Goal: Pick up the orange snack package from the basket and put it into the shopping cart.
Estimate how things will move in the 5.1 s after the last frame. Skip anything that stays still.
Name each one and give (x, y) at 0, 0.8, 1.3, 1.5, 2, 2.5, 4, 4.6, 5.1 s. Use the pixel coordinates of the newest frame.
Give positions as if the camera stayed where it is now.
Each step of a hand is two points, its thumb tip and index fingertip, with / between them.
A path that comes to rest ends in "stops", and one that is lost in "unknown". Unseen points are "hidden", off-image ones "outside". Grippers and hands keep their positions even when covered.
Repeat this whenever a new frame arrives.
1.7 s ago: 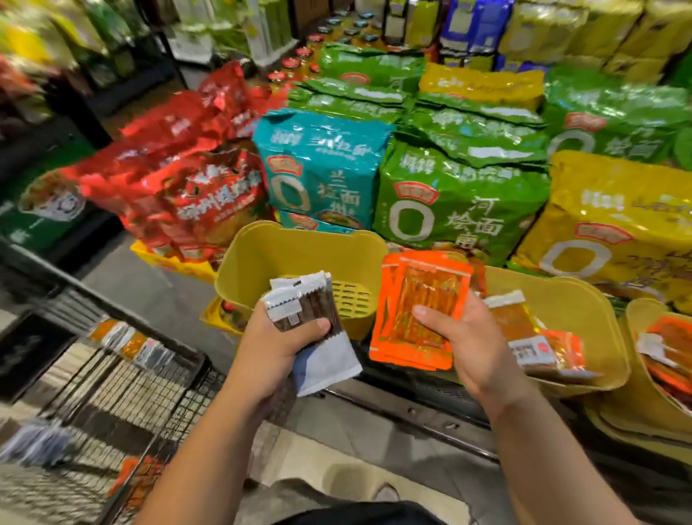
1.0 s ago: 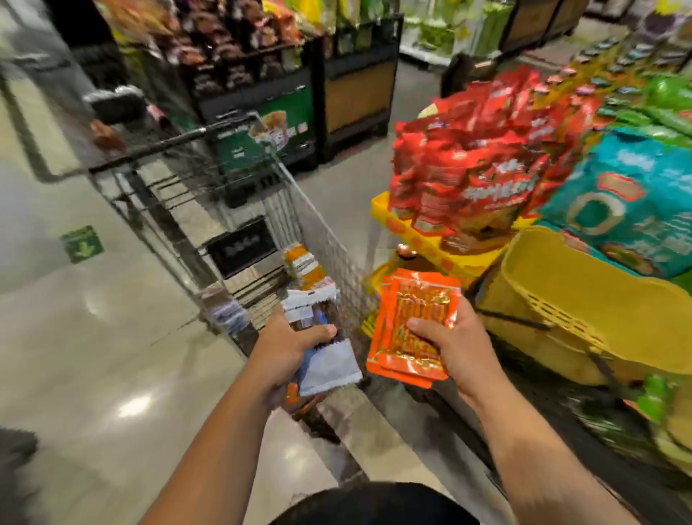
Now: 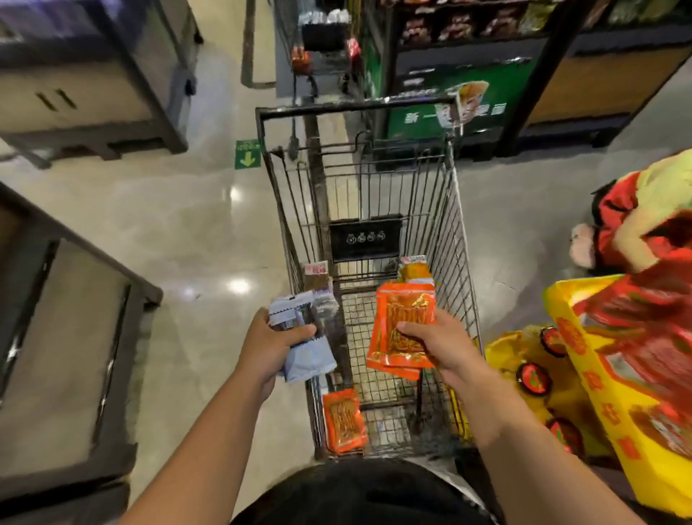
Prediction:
orange snack packets: (403, 328) (366, 397) (347, 416) (343, 417) (344, 425) stops
white packets of brown snack sticks: (302, 336) (299, 329) (296, 329) (297, 329) (299, 329) (300, 324) (314, 263) stops
left hand: (316, 326)/(298, 309) (309, 332)/(288, 317) (307, 332)/(287, 315) (309, 332)/(288, 314) (309, 333)/(290, 315) (313, 331)/(293, 312) (293, 272)/(293, 269) (295, 272)/(296, 264) (294, 273)/(301, 256)
right hand: (399, 328)/(400, 313) (360, 399)/(369, 374) (350, 411)/(353, 378) (323, 401)/(331, 381) (339, 407)/(342, 372) (369, 347)/(369, 351) (322, 268)/(322, 262) (348, 298)/(340, 313) (343, 283)/(322, 294)

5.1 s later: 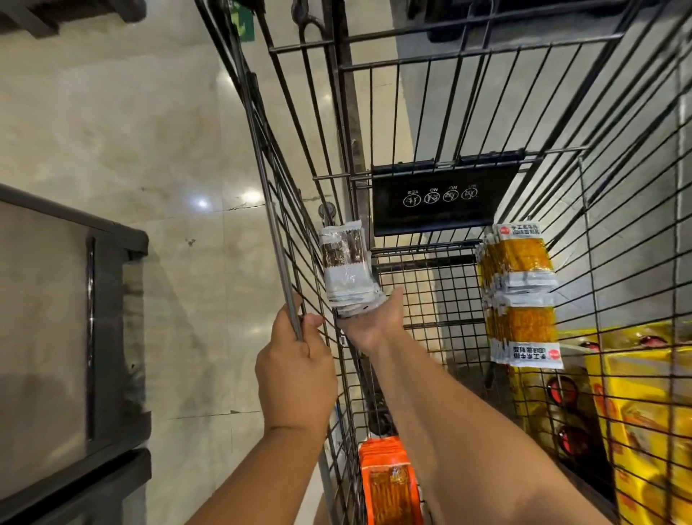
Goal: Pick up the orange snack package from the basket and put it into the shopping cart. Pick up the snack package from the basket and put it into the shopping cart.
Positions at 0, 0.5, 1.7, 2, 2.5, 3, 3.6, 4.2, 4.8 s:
left hand: (307, 311)/(320, 292) (307, 310)/(319, 291) (305, 312)/(305, 299) (306, 315)/(310, 309) (348, 451)/(309, 364) unknown
right hand: (395, 280)/(356, 288) (384, 271)/(349, 285) (357, 245)/(368, 240) (388, 345)/(400, 335) outside unknown

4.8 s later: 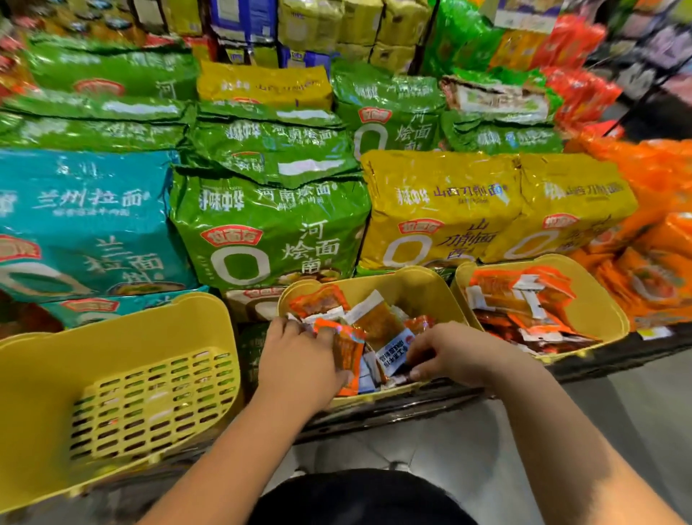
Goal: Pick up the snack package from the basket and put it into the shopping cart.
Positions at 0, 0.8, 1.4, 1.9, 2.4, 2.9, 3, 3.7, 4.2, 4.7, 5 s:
orange snack packets: (342, 353) (256, 304) (251, 321) (302, 314) (238, 308) (228, 315) (232, 318) (233, 314) (238, 335) (289, 474) outside
white packets of yellow snack: (382, 331) (382, 331) (382, 331) (382, 331) (379, 333) (329, 343) (327, 342) (326, 348) (367, 317) (391, 377) (344, 474)
left hand: (353, 366)/(323, 330) (260, 305)/(258, 291) (268, 324)/(251, 302) (316, 318)/(299, 290) (253, 302)/(235, 281) (243, 307)/(224, 293) (246, 308)/(230, 293) (246, 307)/(231, 289) (254, 328)/(232, 309) (299, 459)/(289, 444) outside
right hand: (410, 375)/(405, 364) (366, 301)/(356, 278) (355, 274)/(360, 273) (374, 265)/(375, 261) (372, 328)/(379, 293) (304, 325)/(306, 321) (293, 332)/(305, 323) (309, 330)/(313, 318) (373, 298)/(363, 270) (384, 392)/(365, 299) (324, 482)/(285, 405)

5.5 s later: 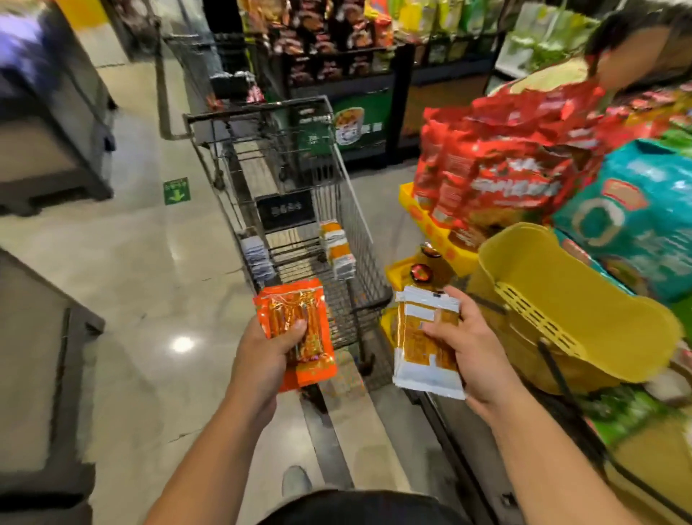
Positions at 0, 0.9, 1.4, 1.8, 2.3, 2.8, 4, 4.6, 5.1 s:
orange snack packets: (296, 332) (257, 238) (257, 225) (260, 221) (260, 237) (258, 234) (258, 228) (276, 232) (303, 309)
white packets of yellow snack: (429, 342) (343, 236) (340, 245) (333, 245) (334, 252) stops
left hand: (305, 323)/(301, 308) (264, 225)/(262, 223) (259, 215)/(255, 223) (257, 219)/(249, 225) (255, 237)/(249, 237) (255, 231)/(247, 232) (255, 225)/(247, 229) (273, 216)/(270, 222) (244, 246)/(226, 231)
right hand: (420, 324)/(441, 286) (334, 235)/(338, 234) (334, 246)/(337, 242) (327, 245)/(332, 245) (333, 254)/(344, 250) (329, 251)/(339, 244) (306, 261)/(306, 263) (282, 228)/(280, 229) (305, 298)/(305, 299)

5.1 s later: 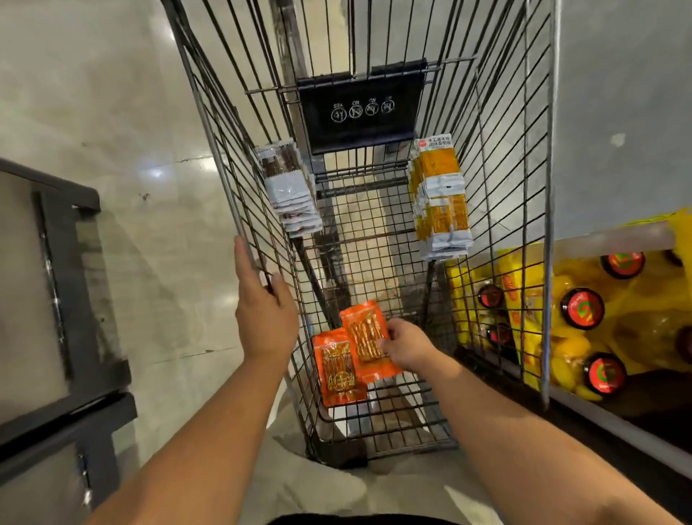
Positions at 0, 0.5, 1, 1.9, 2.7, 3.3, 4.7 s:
orange snack packets: (369, 341) (337, 366) stops
left hand: (276, 273)/(233, 235) (267, 274)/(239, 237) (264, 278)/(235, 245) (285, 325)/(241, 277) unknown
right hand: (376, 343)/(376, 336) (346, 353)/(344, 328) (348, 359)/(332, 326) (425, 458)/(428, 413) unknown

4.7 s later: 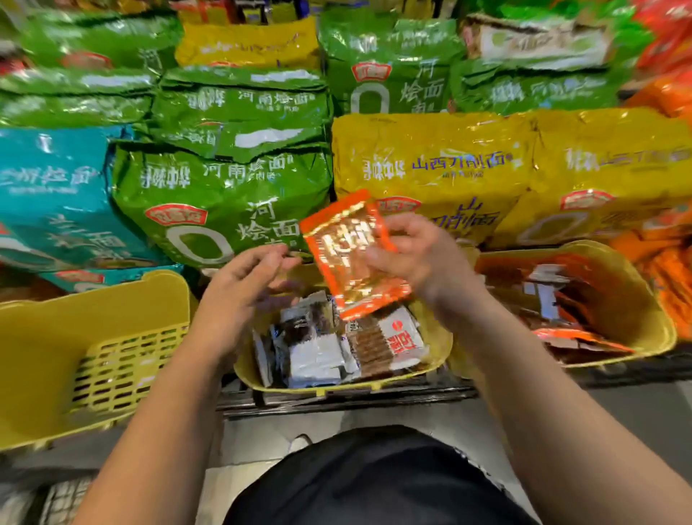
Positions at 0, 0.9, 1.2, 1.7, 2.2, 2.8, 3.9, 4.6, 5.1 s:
single orange snack packet: (355, 254) (208, 281) (228, 285) (235, 290) (237, 291) (222, 320) outside outside outside
white snack packets with red lettering: (384, 341) (384, 341) (378, 340) (394, 284) (381, 321) (387, 272) outside outside outside
left hand: (287, 249)/(290, 250) (228, 279)/(210, 254) (249, 287)/(232, 261) (256, 291)/(241, 265) (257, 292)/(246, 265) (243, 317)/(223, 292) outside outside outside
right hand: (361, 259)/(372, 236) (376, 360)/(362, 333) (371, 330)/(365, 312) (386, 289)/(394, 270) (365, 328)/(391, 311) (375, 278)/(397, 230) outside outside outside

